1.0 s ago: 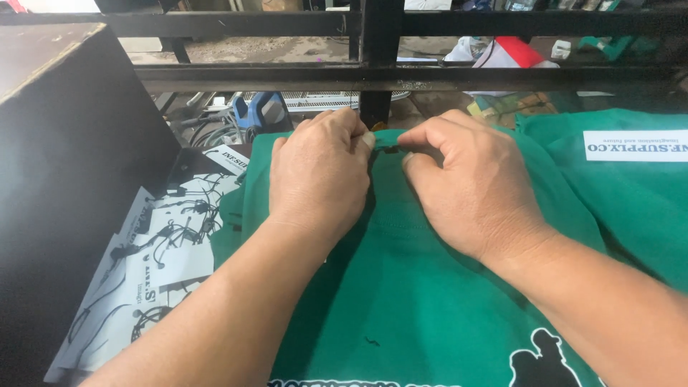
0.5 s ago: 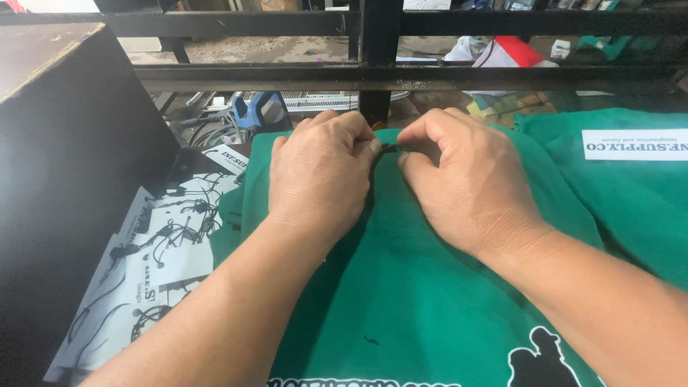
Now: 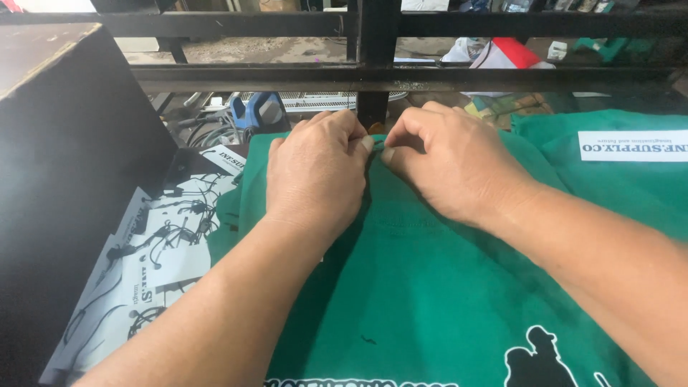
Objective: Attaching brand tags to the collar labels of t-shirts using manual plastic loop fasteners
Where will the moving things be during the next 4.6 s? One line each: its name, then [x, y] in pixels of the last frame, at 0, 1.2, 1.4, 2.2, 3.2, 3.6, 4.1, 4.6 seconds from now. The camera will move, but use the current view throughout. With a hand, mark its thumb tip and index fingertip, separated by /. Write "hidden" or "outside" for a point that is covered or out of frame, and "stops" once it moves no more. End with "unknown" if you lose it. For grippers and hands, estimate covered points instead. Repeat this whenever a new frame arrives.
right hand: [386, 152]/[392, 154] [389, 143]/[398, 156] [392, 149]/[395, 149] [415, 147]/[407, 151] [407, 143]/[410, 155] stops

